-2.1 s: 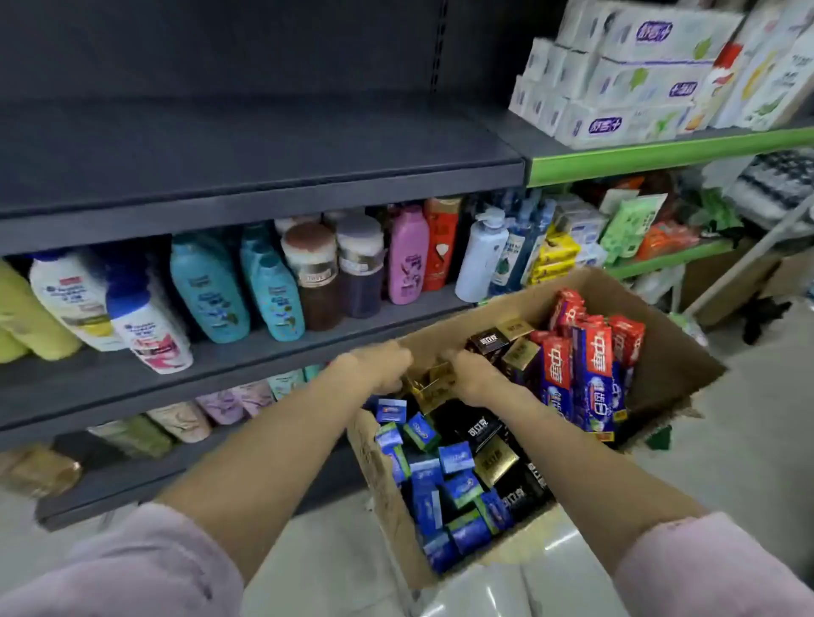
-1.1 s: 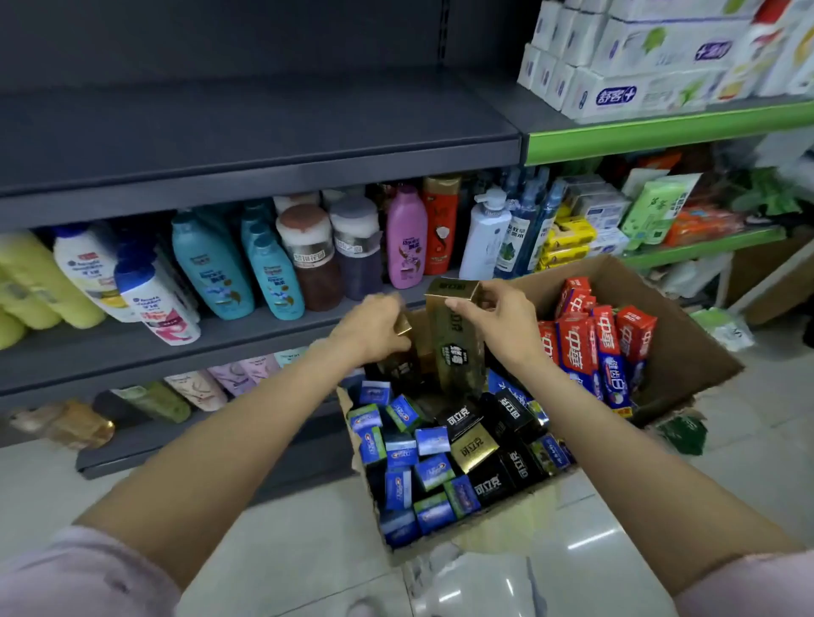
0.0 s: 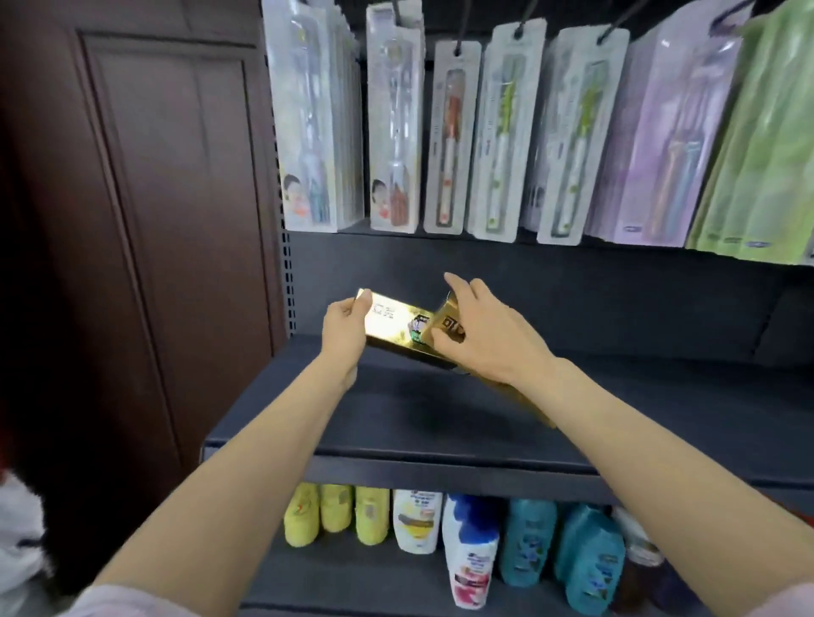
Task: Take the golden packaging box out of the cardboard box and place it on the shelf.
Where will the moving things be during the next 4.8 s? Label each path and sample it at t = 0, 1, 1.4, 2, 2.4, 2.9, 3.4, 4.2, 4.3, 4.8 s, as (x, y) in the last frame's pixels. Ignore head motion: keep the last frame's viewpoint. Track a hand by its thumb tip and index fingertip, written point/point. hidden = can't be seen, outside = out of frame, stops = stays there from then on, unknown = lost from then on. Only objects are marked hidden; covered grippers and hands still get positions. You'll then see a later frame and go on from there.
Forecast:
gold toothpaste box: (404, 328) (335, 331) stops
gold toothpaste box: (477, 350) (361, 308) (349, 303) (334, 294) (333, 301) stops
left hand: (370, 292)/(378, 312) (287, 303)/(288, 303) (285, 311)/(282, 296) (289, 291)/(290, 279) (289, 294)/(279, 289) (335, 305)/(333, 292) (665, 452)/(667, 461) outside outside outside
right hand: (426, 323)/(445, 265) (301, 303)/(296, 262) (288, 300)/(282, 261) (324, 302)/(328, 263) (333, 293)/(329, 271) (362, 303)/(363, 291) (708, 471)/(693, 471) outside outside outside

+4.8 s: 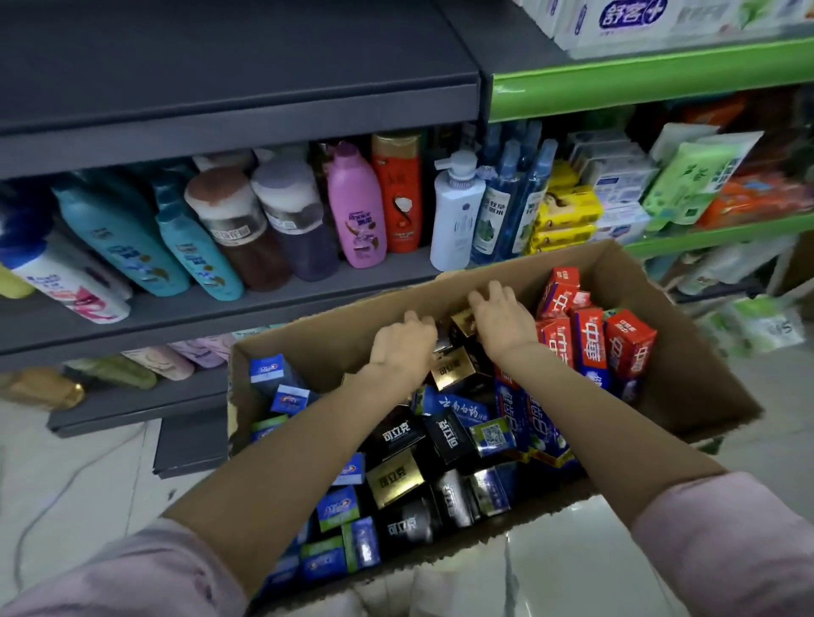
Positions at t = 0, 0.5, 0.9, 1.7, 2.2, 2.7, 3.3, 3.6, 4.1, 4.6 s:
black toothpaste box: (436, 341) (396, 338) (352, 323) outside outside outside outside outside outside outside
gold toothpaste box: (466, 323) (444, 334) (411, 308) outside outside outside outside outside stops
left hand: (424, 350)/(422, 321) (397, 336)/(386, 294) (335, 272)/(306, 240) outside outside outside outside outside outside outside
right hand: (491, 326)/(474, 292) (477, 337)/(451, 295) (393, 265)/(414, 225) outside outside outside outside outside outside outside

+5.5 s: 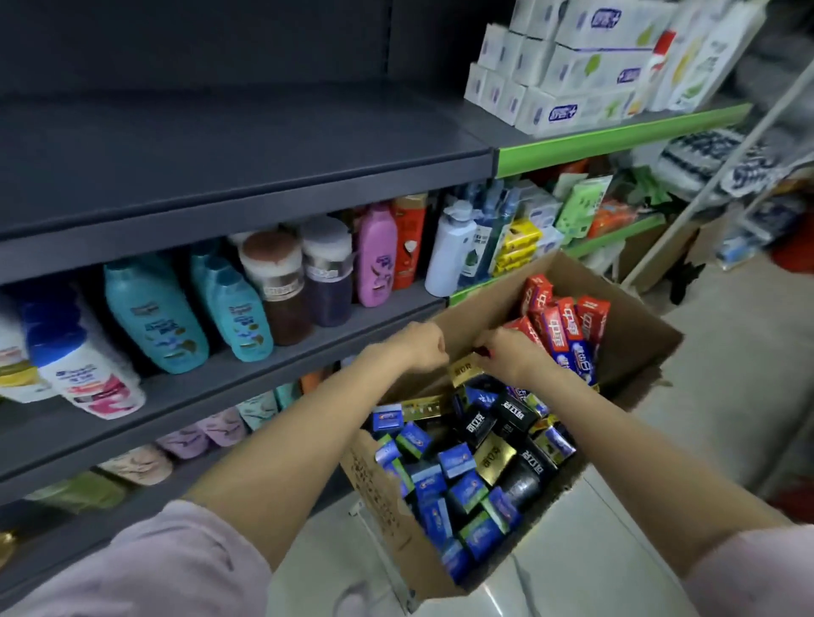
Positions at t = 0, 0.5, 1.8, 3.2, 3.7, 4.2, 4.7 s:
gold toothpaste box: (422, 408) (425, 405) (420, 280) outside outside outside outside
gold toothpaste box: (466, 370) (462, 371) (478, 296) outside outside outside hidden
left hand: (444, 357)/(438, 358) (427, 411)/(425, 404) (455, 293)/(399, 273) outside outside outside outside
right hand: (472, 357)/(479, 355) (475, 375)/(463, 356) (462, 201)/(439, 211) outside outside outside outside

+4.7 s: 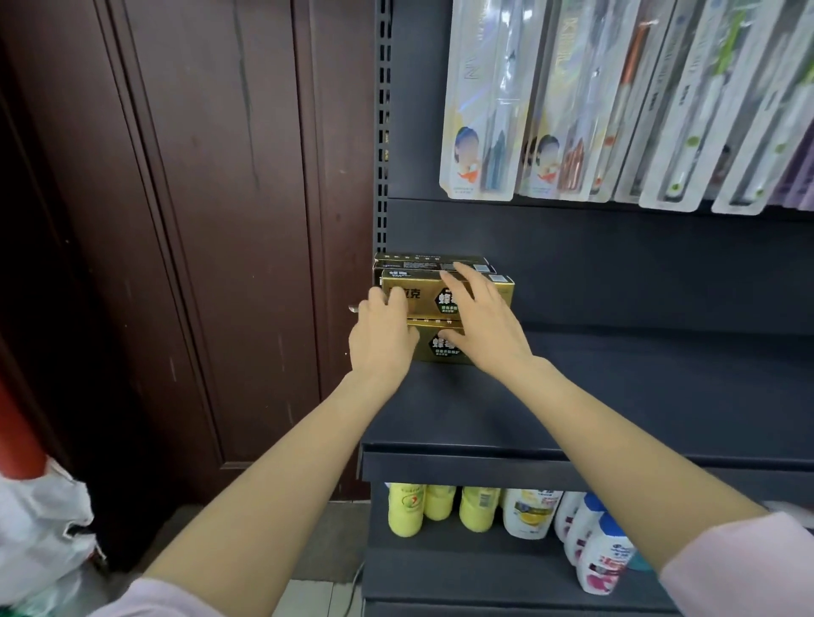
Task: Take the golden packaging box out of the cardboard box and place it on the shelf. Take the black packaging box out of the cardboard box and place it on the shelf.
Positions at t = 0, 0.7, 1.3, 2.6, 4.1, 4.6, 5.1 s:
gold toothpaste box: (439, 343) (400, 320) stops
gold toothpaste box: (445, 295) (425, 291) stops
blue and green toothpaste box: outside outside outside outside (646, 489) (467, 400) (448, 369)
black toothpaste box: outside outside outside outside (637, 392) (457, 337) (476, 356)
left hand: (406, 322)/(398, 302) outside outside outside (640, 367)/(620, 402) (421, 299)/(420, 334) (395, 278)/(395, 313)
right hand: (440, 332)/(444, 271) outside outside outside (699, 400)/(673, 340) (472, 336)/(452, 293) (455, 317)/(440, 328)

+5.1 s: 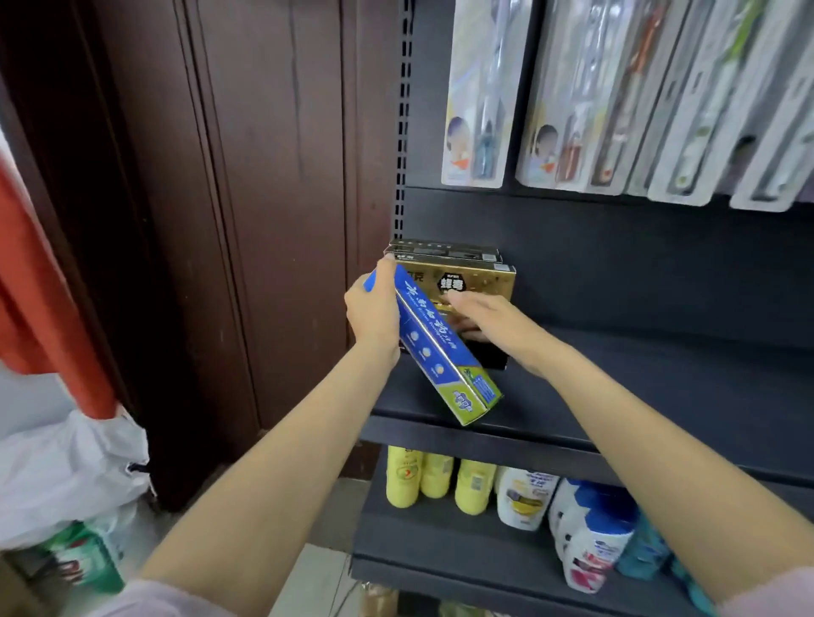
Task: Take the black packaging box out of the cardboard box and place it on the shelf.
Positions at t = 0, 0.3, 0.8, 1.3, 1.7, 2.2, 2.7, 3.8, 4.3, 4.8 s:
blue and green toothpaste box: (439, 346) (533, 302) (581, 291) (555, 307) (563, 312) stops
black toothpaste box: (477, 341) (450, 338) stops
light blue Crest toothpaste box: outside outside outside outside outside outside hidden outside outside (557, 534)
black toothpaste box: outside outside outside outside outside outside outside outside outside (632, 426)
left hand: (392, 256)/(389, 289) (473, 240)/(464, 235) (532, 283)/(506, 251) (524, 290)/(514, 258) (627, 366)/(614, 359) outside outside outside outside (629, 390)/(578, 368)
right hand: (444, 296)/(433, 307) (519, 292)/(516, 288) (573, 291)/(566, 263) (548, 316)/(542, 292) (659, 378)/(642, 365) outside outside outside outside (680, 443)/(660, 389)

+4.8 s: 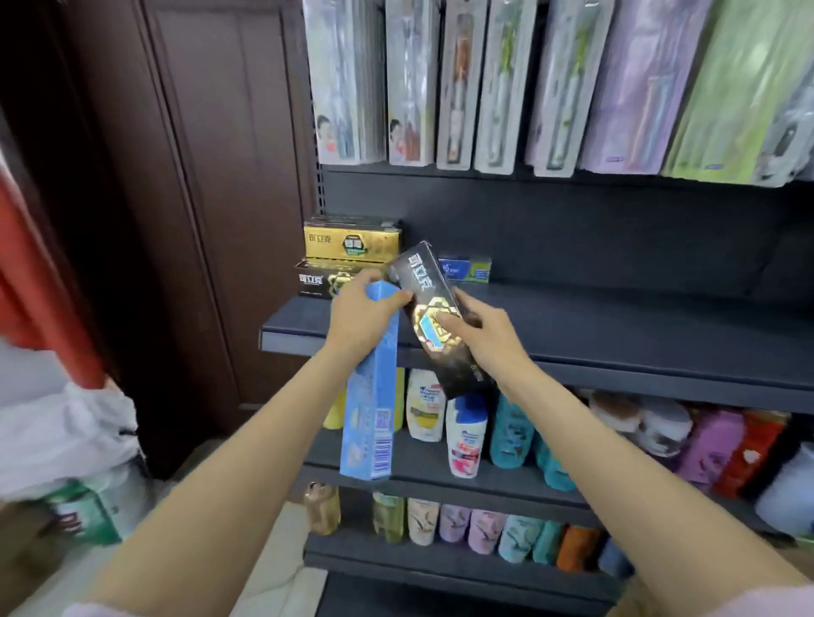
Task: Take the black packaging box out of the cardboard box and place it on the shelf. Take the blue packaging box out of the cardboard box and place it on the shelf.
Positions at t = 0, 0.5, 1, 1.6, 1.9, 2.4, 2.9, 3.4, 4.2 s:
light blue Crest toothpaste box: (371, 382) (329, 301) (331, 270) (479, 232) (544, 249) (539, 257) (537, 272) stops
black toothpaste box: (436, 321) (362, 245) (355, 250) (345, 251) (345, 251) (345, 251) (345, 251) (345, 251) hidden
left hand: (409, 286)/(391, 280) (315, 216)/(306, 225) (309, 192)/(306, 208) (474, 219)/(455, 209) (511, 243)/(493, 226) (469, 267)/(477, 256) (473, 272)/(477, 253) (514, 283)/(521, 287) (748, 616)/(735, 600)
right hand: (435, 315)/(438, 289) (355, 243)/(355, 212) (346, 209)/(345, 220) (468, 259)/(474, 223) (532, 261)/(524, 222) (528, 264)/(514, 235) (538, 268)/(524, 249) (572, 281)/(560, 284) outside

